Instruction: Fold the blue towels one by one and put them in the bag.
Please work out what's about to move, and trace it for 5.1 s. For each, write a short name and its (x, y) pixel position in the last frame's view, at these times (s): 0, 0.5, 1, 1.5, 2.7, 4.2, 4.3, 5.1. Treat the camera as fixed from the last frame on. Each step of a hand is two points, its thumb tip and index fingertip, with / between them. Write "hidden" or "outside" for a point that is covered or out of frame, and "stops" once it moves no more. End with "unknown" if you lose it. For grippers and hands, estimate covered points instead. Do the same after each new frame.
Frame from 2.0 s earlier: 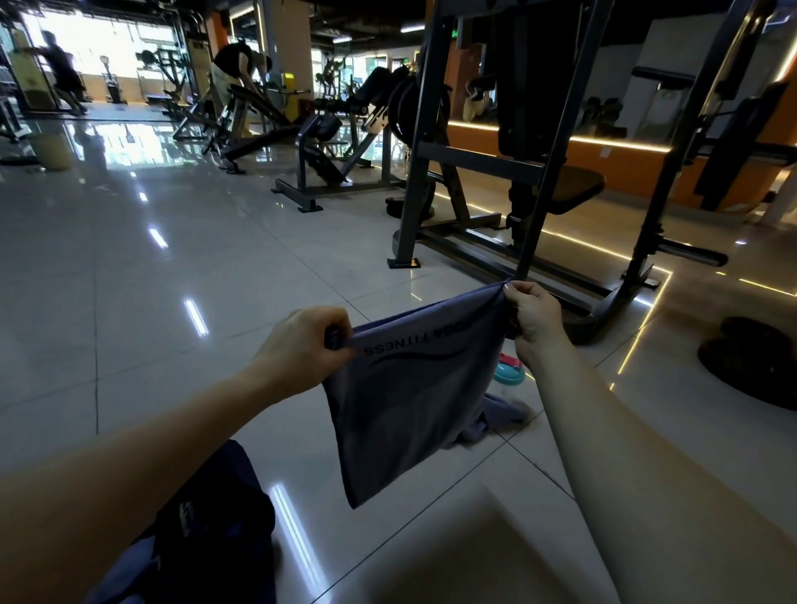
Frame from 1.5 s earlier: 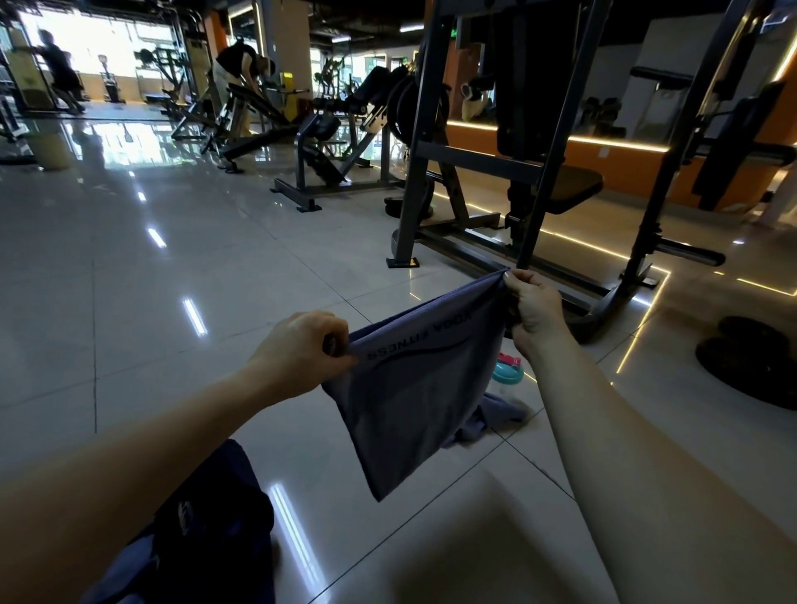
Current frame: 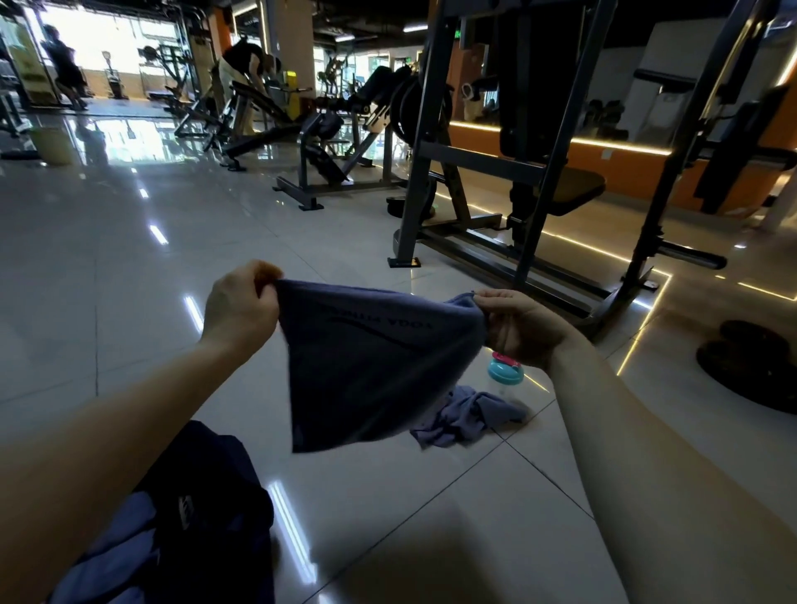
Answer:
blue Yoga Fitness towel: (371, 359) (368, 358) (389, 384) (367, 389) outside outside (387, 603) (386, 587)
left hand: (267, 285)/(282, 273) (251, 279)/(268, 273) (272, 322)/(279, 313) (282, 335)/(284, 330) outside (306, 563)/(310, 561) (305, 562)/(303, 561) (298, 543)/(296, 537)
right hand: (471, 301)/(456, 301) (455, 306)/(440, 303) (474, 329)/(468, 330) (475, 340)/(471, 335) outside (448, 535)/(443, 532) (454, 536)/(449, 536) (455, 525)/(453, 521)

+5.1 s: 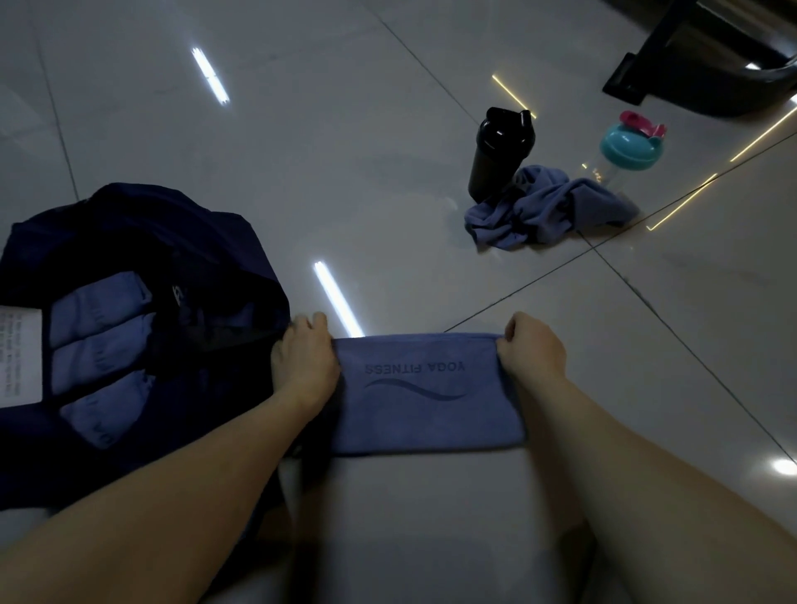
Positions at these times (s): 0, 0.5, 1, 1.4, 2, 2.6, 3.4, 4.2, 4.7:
blue Yoga Fitness towel: (423, 394) (418, 393) (416, 393) (419, 400) (408, 402) (401, 210) (414, 434) (416, 410) (420, 410)
left hand: (322, 343)/(321, 337) (384, 388)/(354, 343) (360, 425)/(347, 420) (358, 434)/(341, 454) (347, 418)/(334, 415) (336, 241)/(318, 240) (366, 447)/(365, 435) (364, 393)/(353, 405) (403, 401)/(390, 357)
right hand: (511, 342)/(509, 338) (469, 403)/(482, 361) (400, 359)/(401, 334) (417, 366)/(418, 355) (365, 352)/(371, 344) (486, 201)/(486, 203) (474, 431)/(469, 425) (454, 384)/(468, 379) (454, 382)/(469, 382)

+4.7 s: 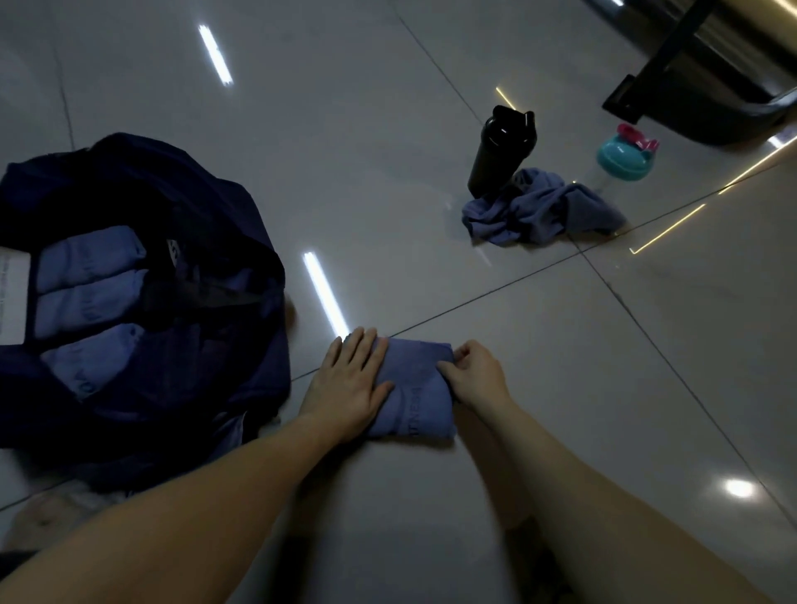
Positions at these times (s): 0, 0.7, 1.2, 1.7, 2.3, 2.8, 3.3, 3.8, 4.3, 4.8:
blue Yoga Fitness towel: (405, 389) (402, 391) (395, 388) (399, 389) (410, 333) (407, 403) (406, 394) (404, 386) stops
left hand: (390, 377)/(380, 336) (399, 379)/(379, 333) (390, 416)/(370, 363) (381, 367)/(378, 340) (372, 341)/(370, 330) (361, 431)/(358, 415) (369, 375)/(357, 388) (361, 356)/(338, 360) (401, 418)/(403, 362) (384, 406)/(402, 353)
right hand: (440, 364)/(454, 366) (458, 425)/(461, 428) (406, 420)/(411, 378) (421, 374)/(418, 337) (445, 338)/(438, 312) (436, 437)/(443, 420) (441, 387)/(449, 399) (439, 362)/(455, 378) (444, 364)/(467, 353) (432, 412)/(421, 368)

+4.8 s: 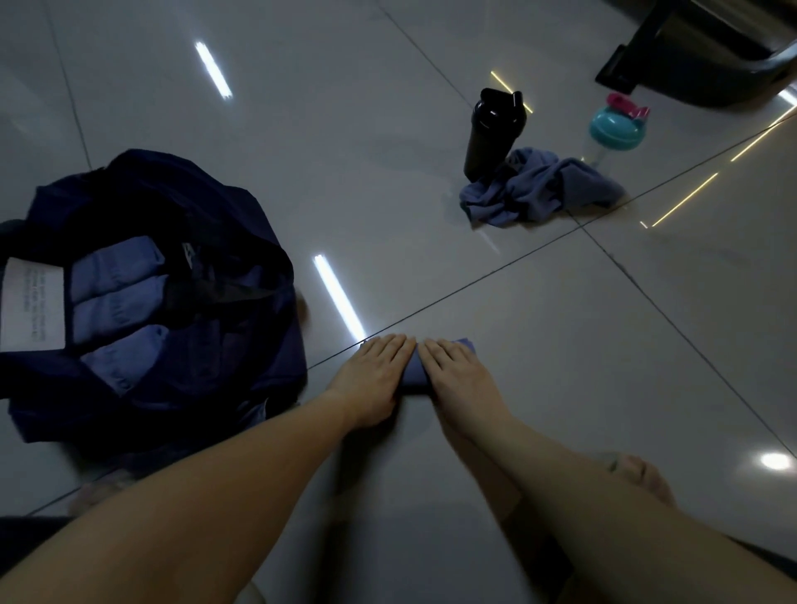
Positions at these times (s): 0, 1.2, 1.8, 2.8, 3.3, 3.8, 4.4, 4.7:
blue Yoga Fitness towel: (417, 366) (236, 281) (91, 301) (204, 307) (209, 306) (226, 320) (224, 327) (208, 314)
navy duffel bag: (152, 305) (152, 305) (177, 346) (183, 338) stops
left hand: (396, 386)/(409, 335) (205, 248)/(224, 263) (55, 282)/(65, 287) (187, 303)/(174, 308) (197, 297)/(201, 293) (218, 333)/(212, 300) (224, 349)/(213, 301) (215, 342)/(201, 301)
right hand: (442, 389)/(429, 349) (251, 318)/(247, 315) (153, 311)/(209, 333) (261, 324)/(270, 318) (262, 323)/(271, 317) (266, 332)/(275, 329) (248, 327)/(261, 327) (233, 310)/(262, 321)

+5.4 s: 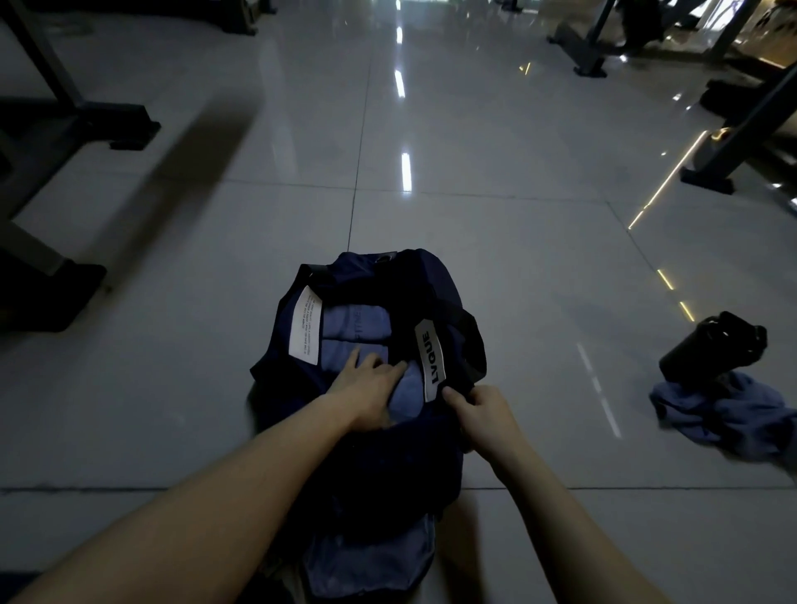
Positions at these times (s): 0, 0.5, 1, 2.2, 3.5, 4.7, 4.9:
blue Yoga Fitness towel: (403, 392) (404, 384) (412, 395) hidden (438, 411) stops
blue towel: (729, 416) (729, 416) (729, 416) (739, 425) outside outside outside
navy duffel bag: (367, 401) (368, 405) (366, 415) hidden outside stops
left hand: (403, 418)/(405, 355) (416, 402)/(405, 369) (405, 368)/(398, 370) (654, 434)/(650, 429) outside outside (739, 190)/(756, 185)
right hand: (440, 385)/(451, 413) (444, 388)/(457, 420) (469, 419)/(466, 424) (717, 463)/(742, 420) outside outside outside

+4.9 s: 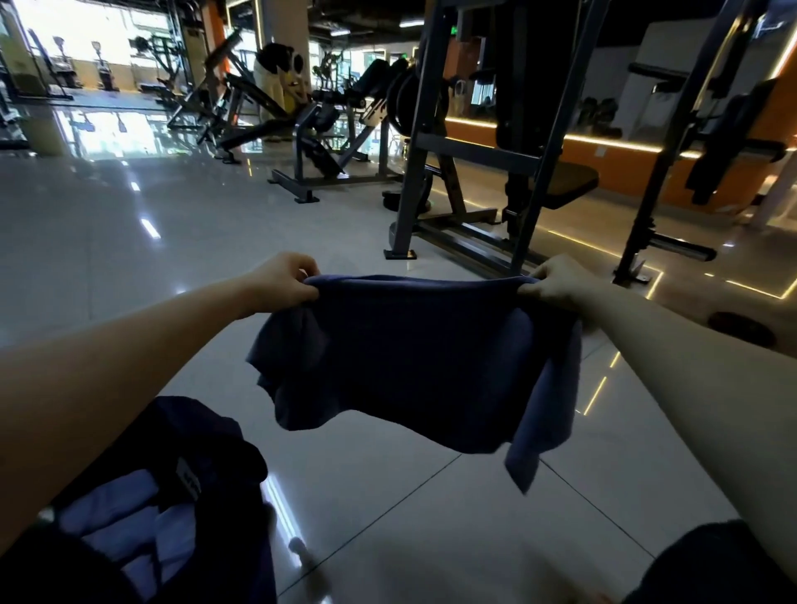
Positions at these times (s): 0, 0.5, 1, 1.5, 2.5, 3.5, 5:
blue towel: (423, 359) (404, 346) (381, 360) (393, 401) (396, 383) (388, 388) (390, 392)
left hand: (312, 295)/(318, 290) (254, 271)/(261, 282) (221, 269)/(211, 272) (267, 306)/(254, 310) (355, 334)/(365, 341) (366, 313)/(373, 313) (387, 301)/(399, 302)
right hand: (517, 290)/(521, 299) (514, 305)/(520, 312) (528, 350)/(527, 352) (497, 330)/(499, 332) (440, 318)/(433, 321) (436, 307)/(412, 302) (403, 299)/(400, 292)

